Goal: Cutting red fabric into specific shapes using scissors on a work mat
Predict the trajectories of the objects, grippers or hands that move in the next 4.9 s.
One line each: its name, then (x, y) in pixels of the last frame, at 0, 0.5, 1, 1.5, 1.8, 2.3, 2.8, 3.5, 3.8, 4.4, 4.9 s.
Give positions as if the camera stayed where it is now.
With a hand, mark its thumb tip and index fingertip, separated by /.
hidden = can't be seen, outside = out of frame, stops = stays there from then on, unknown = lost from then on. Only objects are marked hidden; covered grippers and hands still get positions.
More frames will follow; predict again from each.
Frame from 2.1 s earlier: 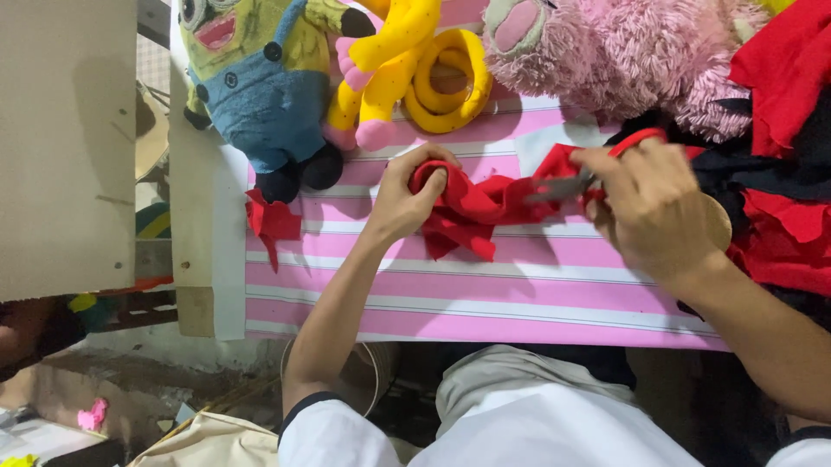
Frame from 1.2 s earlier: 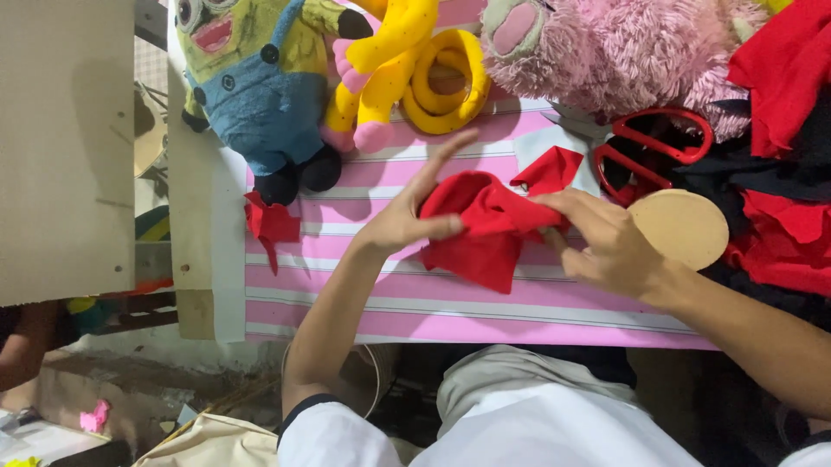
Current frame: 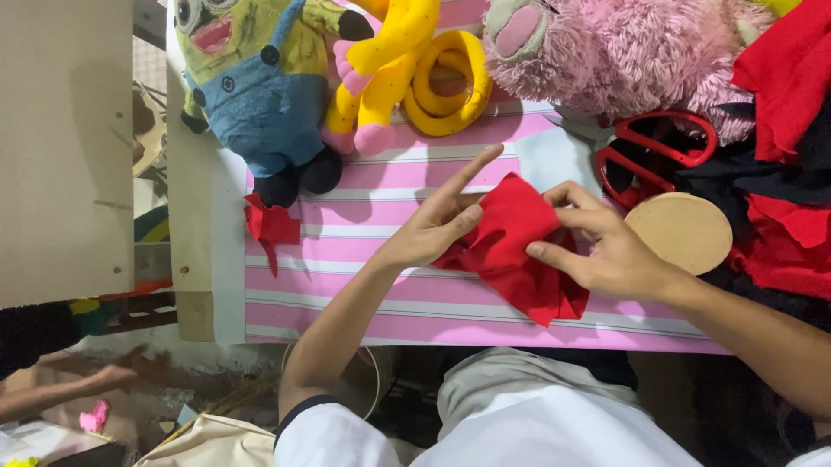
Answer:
red fabric piece: (517, 246) (528, 227) (484, 232) (490, 229) (491, 235) (508, 223) (508, 201) (486, 213) (495, 241) (502, 220) (491, 205)
left hand: (478, 208)/(491, 147) (448, 225)/(465, 218) (456, 219)/(484, 162) (446, 236)/(492, 191) (431, 244)/(498, 189) (450, 239)/(472, 171) (444, 191)/(429, 108) (419, 220)/(448, 128) (429, 244)/(475, 166) (453, 235)/(471, 145) (427, 182)/(424, 122)
right hand: (531, 253)/(520, 229) (600, 196)/(580, 175) (556, 248)/(542, 182) (543, 240)/(530, 196) (583, 213)/(541, 196) (601, 206)/(590, 186) (629, 217)/(596, 188) (600, 239)/(603, 228) (574, 221)/(541, 192) (561, 207)/(546, 213) (572, 213)/(573, 240)

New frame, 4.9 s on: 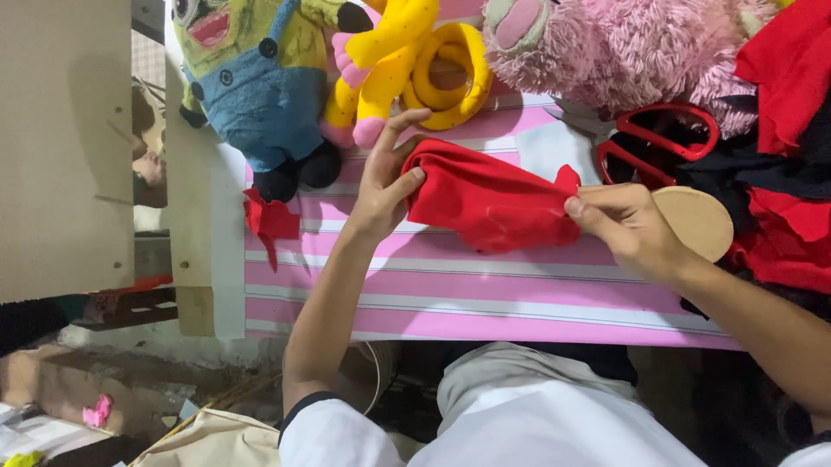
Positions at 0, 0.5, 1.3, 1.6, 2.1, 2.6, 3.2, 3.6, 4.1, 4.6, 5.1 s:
red fabric piece: (491, 200) (513, 190) (504, 183) (497, 176) (494, 180) (495, 180) (502, 179) (501, 183) (497, 182) (486, 175) (478, 166)
red-handled scissors: (630, 137) (630, 137) (630, 137) (630, 137) (630, 137) (630, 137) (617, 135) (614, 145) (617, 172) (583, 221) (559, 243)
left hand: (426, 177)/(424, 115) (444, 210)/(450, 181) (492, 205)/(484, 207) (467, 179)/(475, 179) (493, 207)/(466, 174) (480, 217)/(511, 210) (480, 224)/(504, 204) (489, 233)/(513, 219) (469, 210)/(491, 194) (462, 196)/(472, 164) (457, 198)/(455, 141)
right hand: (573, 209)/(574, 236) (565, 205)/(553, 195) (558, 224)/(560, 219) (565, 199)/(553, 203) (560, 205)/(547, 201) (557, 202)/(573, 179) (631, 155)/(646, 126) (614, 170)/(629, 119) (595, 179)/(632, 112) (558, 259)/(546, 178) (560, 276)/(517, 234)

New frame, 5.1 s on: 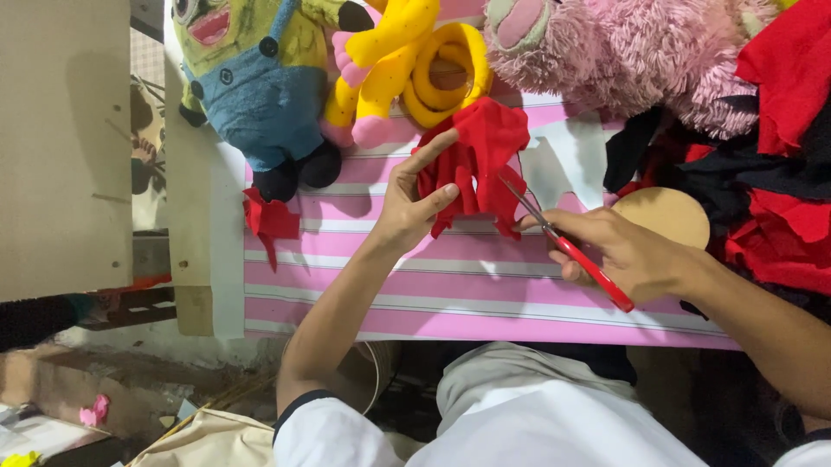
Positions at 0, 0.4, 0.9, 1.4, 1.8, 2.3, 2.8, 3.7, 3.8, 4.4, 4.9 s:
red fabric piece: (480, 162) (487, 162) (492, 167) stops
red-handled scissors: (561, 240) (558, 257) (557, 247) (553, 244) (550, 246) (550, 244) (550, 246) (556, 249) (556, 250) (554, 247) (552, 245)
left hand: (459, 194)/(457, 137) (464, 206)/(467, 138) (478, 224)/(488, 150) (490, 223)/(492, 146) (486, 206)/(491, 152) (502, 213)/(498, 156) (505, 216)/(499, 157) (506, 223)/(493, 154) (505, 222)/(492, 153) stops
right hand: (561, 274)/(518, 231) (562, 284)/(517, 263) (557, 278)/(515, 251) (542, 262)/(549, 273) (541, 264)/(546, 275) (537, 263)/(531, 264) (534, 258)/(539, 269) (556, 272)/(547, 280) (556, 271)/(545, 277) (544, 273)/(548, 273) (534, 268)/(549, 266)

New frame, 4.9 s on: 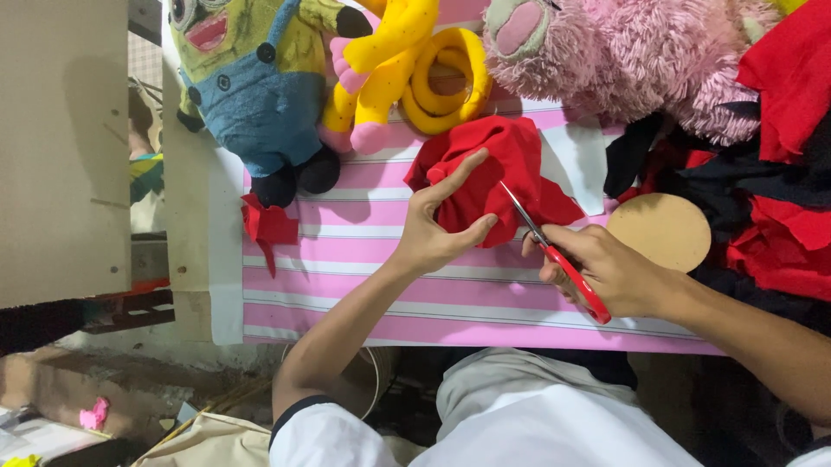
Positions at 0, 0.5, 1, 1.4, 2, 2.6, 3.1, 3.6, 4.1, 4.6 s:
left hand: (498, 222)/(485, 153) (495, 222)/(483, 151) (493, 221)/(484, 149) (490, 221)/(482, 147) (484, 214)/(467, 136) stops

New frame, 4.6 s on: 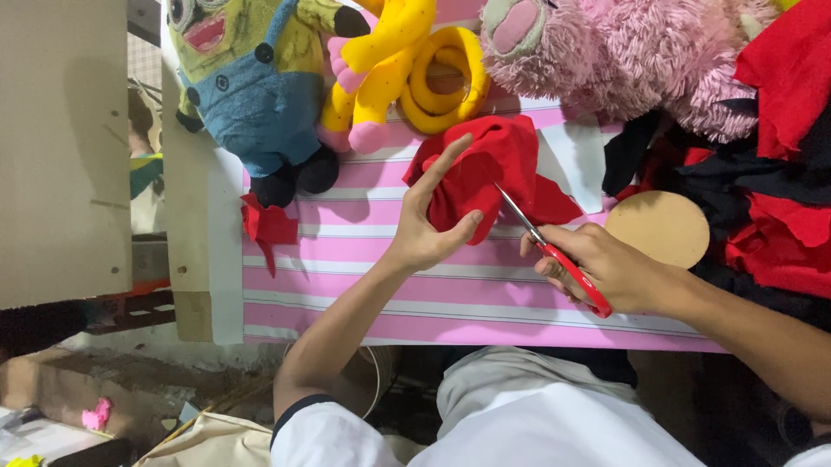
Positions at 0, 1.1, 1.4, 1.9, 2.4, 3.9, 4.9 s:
left hand: (482, 215)/(463, 135) (484, 213)/(466, 137) (482, 214)/(466, 137) (483, 214)/(467, 137) (484, 213)/(465, 136) (479, 214)/(460, 135) (490, 230)/(482, 151)
right hand: (529, 262)/(543, 275) (527, 262)/(543, 276) (528, 265)/(542, 275) (528, 264)/(542, 274) (530, 261)/(538, 274) (536, 273)/(547, 278) (544, 271)/(549, 279)

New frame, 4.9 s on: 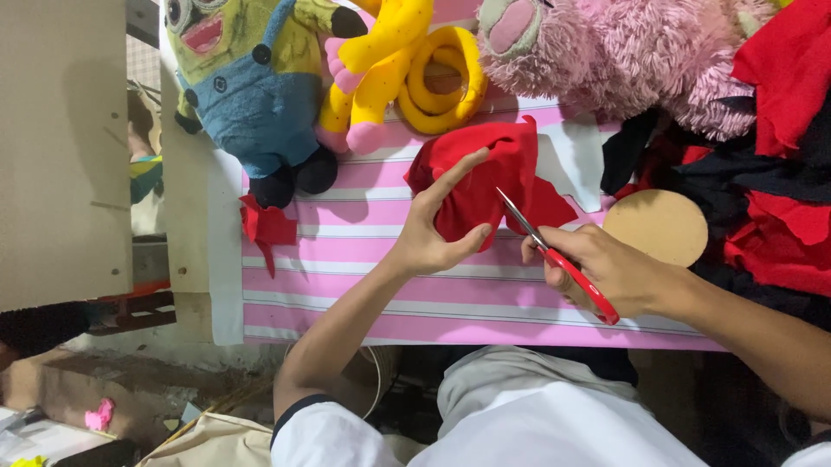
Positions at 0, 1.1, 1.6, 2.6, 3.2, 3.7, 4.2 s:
right hand: (542, 271)/(548, 279) (528, 272)/(552, 272) (529, 273)/(549, 274) (528, 267)/(546, 272) stops

